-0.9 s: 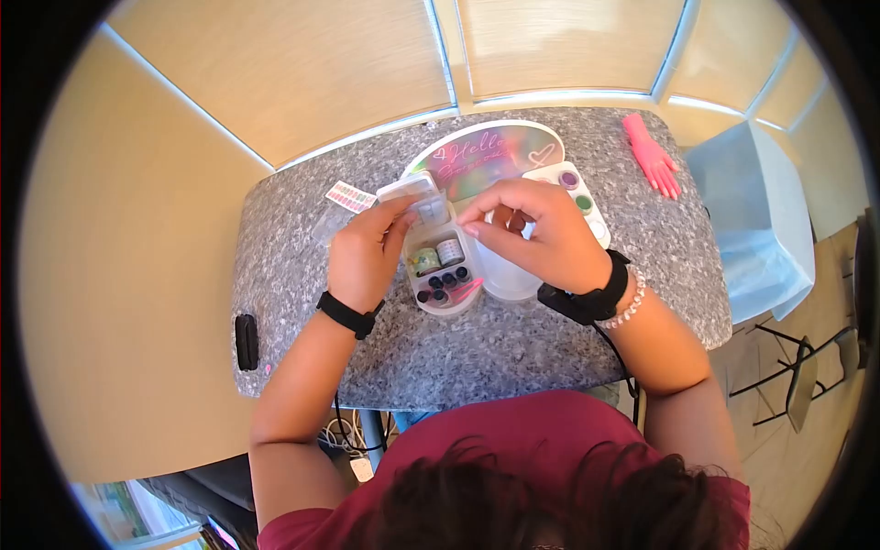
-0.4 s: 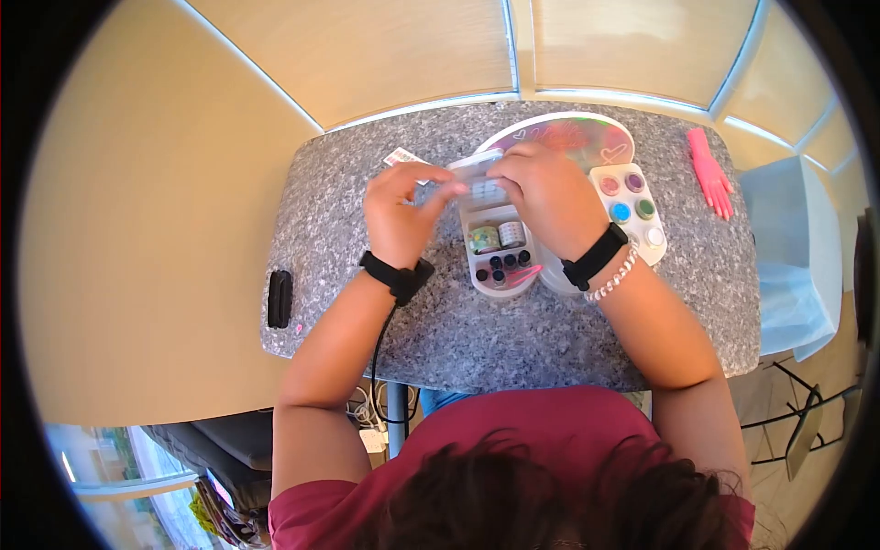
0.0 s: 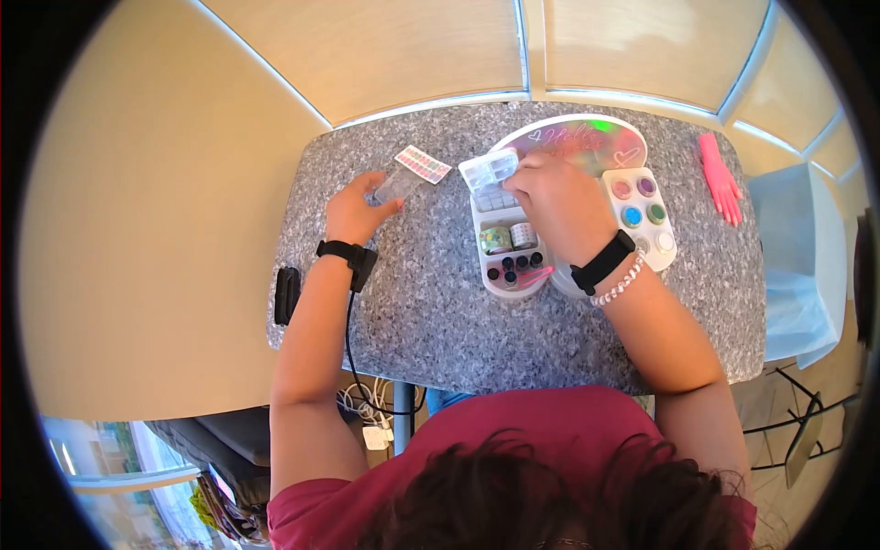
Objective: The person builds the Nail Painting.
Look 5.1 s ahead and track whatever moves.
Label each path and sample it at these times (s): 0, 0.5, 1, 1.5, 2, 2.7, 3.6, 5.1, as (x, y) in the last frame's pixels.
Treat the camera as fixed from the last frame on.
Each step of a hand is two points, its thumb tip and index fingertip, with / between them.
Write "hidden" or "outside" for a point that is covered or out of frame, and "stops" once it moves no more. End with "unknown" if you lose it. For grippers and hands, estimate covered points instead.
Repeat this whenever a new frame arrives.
pink practice hand: (720, 179) (720, 179) (720, 179) (720, 179) (720, 179) (720, 179) (720, 179) (620, 202)
pink patterned nail sticker sheet: (422, 164) (422, 164) (423, 165) (392, 124) (484, 195) (517, 206) stops
transparent nail sticker sheet: (396, 186) (397, 194) (399, 198) (399, 202) (395, 205) (388, 211) (500, 201) hidden
clear plastic box of nail tips: (490, 169) (486, 167) (491, 175) (502, 159) (505, 166) (506, 168) (514, 170) (504, 190)
left hand: (399, 198)/(378, 176) (407, 210)/(373, 163) (406, 161)/(383, 132) (366, 134)/(362, 122) (453, 197)/(461, 183) (396, 217)/(395, 188) (479, 204)/(474, 200) (492, 244)/(472, 186)
right hand: (529, 193)/(518, 189) (496, 193)/(496, 177) (531, 176)/(524, 165) (530, 183)/(527, 175) (530, 183)/(533, 185) (534, 192)/(524, 186) (540, 190)/(535, 183) (616, 240)/(632, 186)

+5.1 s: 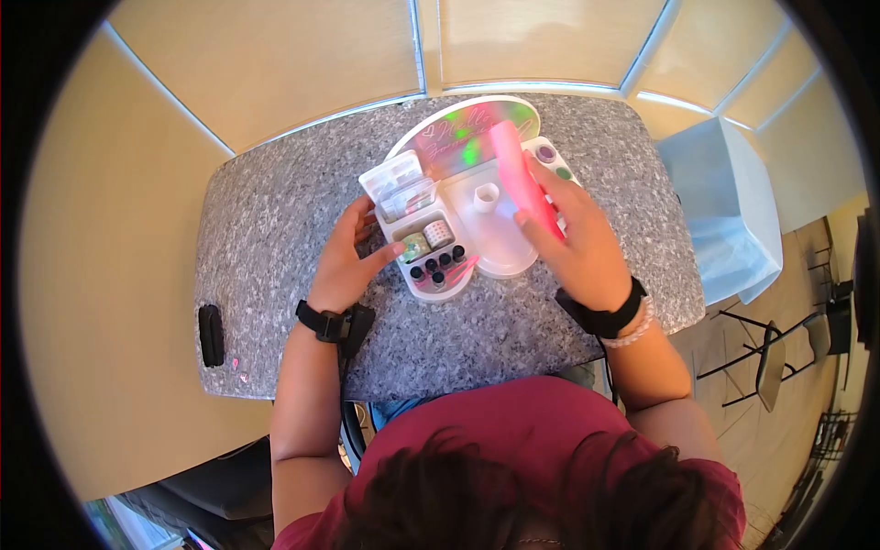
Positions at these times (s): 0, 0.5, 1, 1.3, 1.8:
pink practice hand: (523, 179) (480, 188) (479, 186) (470, 175) (480, 187)
white nail salon station with holographic backboard: (474, 199) (473, 199) (475, 197) (473, 181) (477, 179)
left hand: (400, 244)/(372, 190) (401, 243)/(373, 191) (395, 232)/(372, 189) (395, 209)/(374, 178) (349, 199)/(359, 192)
right hand: (523, 215)/(532, 160) (480, 227)/(484, 167) (474, 226)/(490, 172) (462, 211)/(486, 161) (591, 156)/(561, 156)

